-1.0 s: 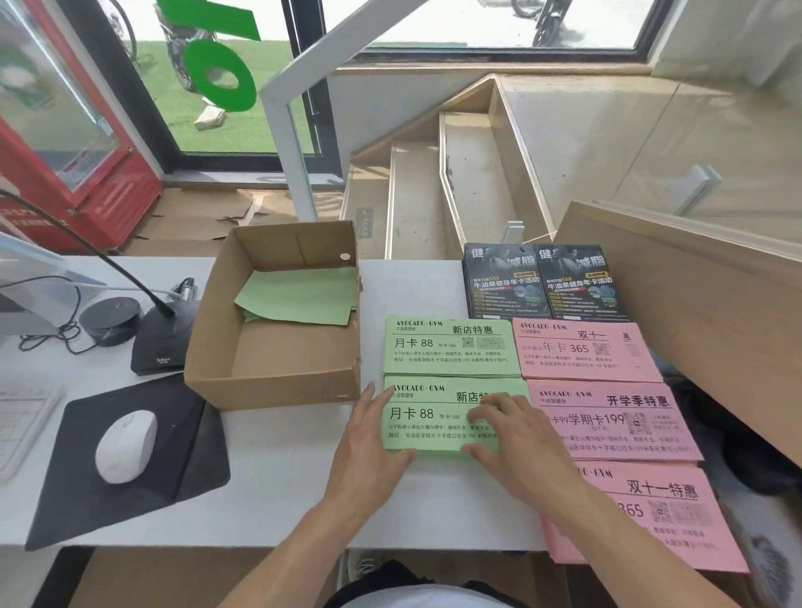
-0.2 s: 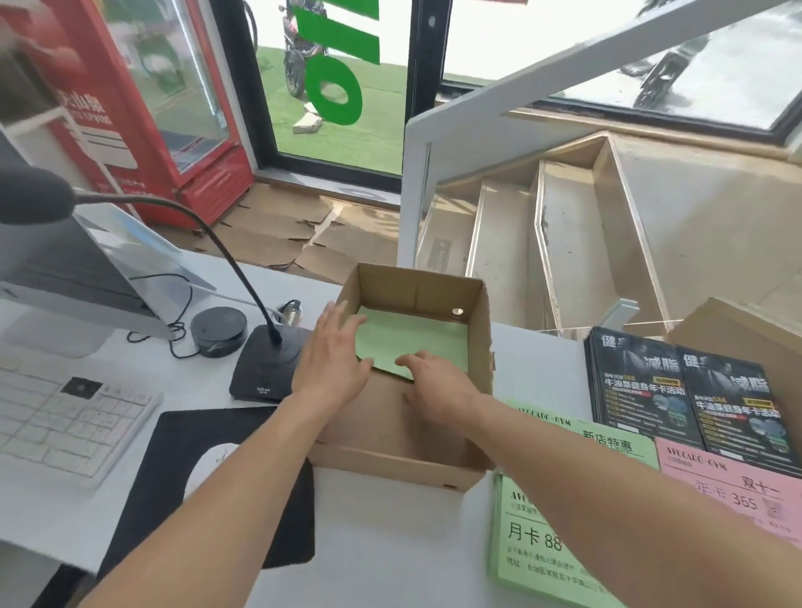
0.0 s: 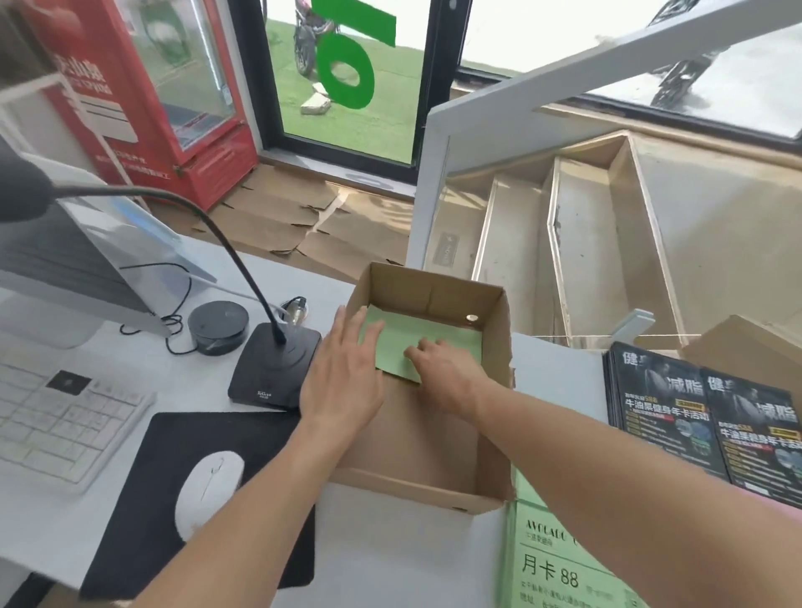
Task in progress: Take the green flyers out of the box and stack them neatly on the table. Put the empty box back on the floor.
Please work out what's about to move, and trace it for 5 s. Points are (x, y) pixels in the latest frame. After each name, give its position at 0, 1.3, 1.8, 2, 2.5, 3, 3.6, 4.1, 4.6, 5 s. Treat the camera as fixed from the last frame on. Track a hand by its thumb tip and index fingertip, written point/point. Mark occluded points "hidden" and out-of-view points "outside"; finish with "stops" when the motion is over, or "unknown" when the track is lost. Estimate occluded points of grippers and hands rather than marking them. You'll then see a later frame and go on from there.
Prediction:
bunch of green flyers: (424, 346) outside outside outside outside (604, 595) (606, 599) (621, 603) stops
shallow brown cardboard box: (420, 386) (420, 386) (420, 386) (420, 386) (420, 386) (420, 386) (420, 386) (420, 386) (459, 418) outside
left hand: (373, 366)/(376, 318) outside outside outside/(562, 596) outside/(514, 537) outside/(521, 528) outside/(552, 558) (389, 446)/(333, 400) (393, 513)/(350, 458) outside
right hand: (432, 374)/(414, 357) outside outside outside outside outside/(636, 606) outside/(623, 582) (492, 453)/(519, 411) (576, 532)/(566, 458) outside

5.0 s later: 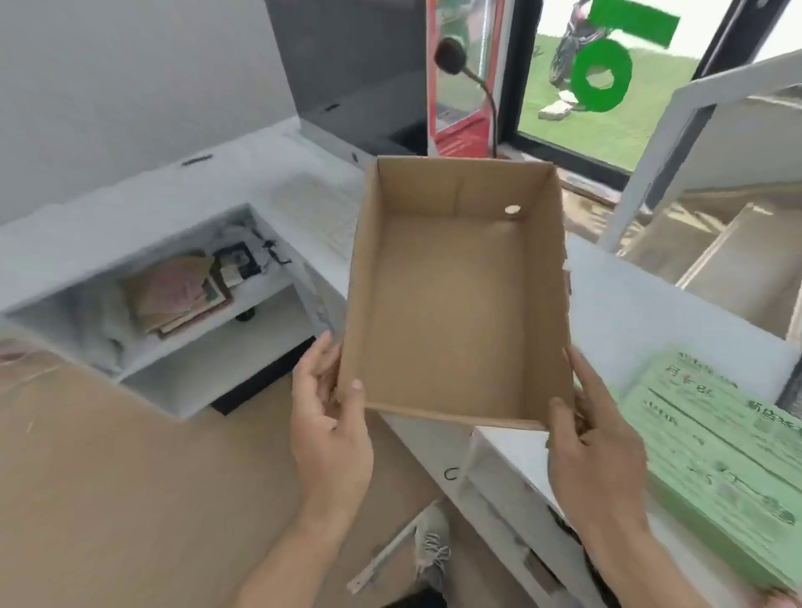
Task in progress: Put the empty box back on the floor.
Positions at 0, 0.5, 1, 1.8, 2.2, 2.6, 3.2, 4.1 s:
shallow brown cardboard box: (456, 295) (57, 516) outside outside outside outside outside outside
left hand: (352, 380)/(329, 336) outside outside outside outside outside outside outside
right hand: (556, 407)/(557, 346) (170, 511)/(144, 468) outside outside outside outside outside outside

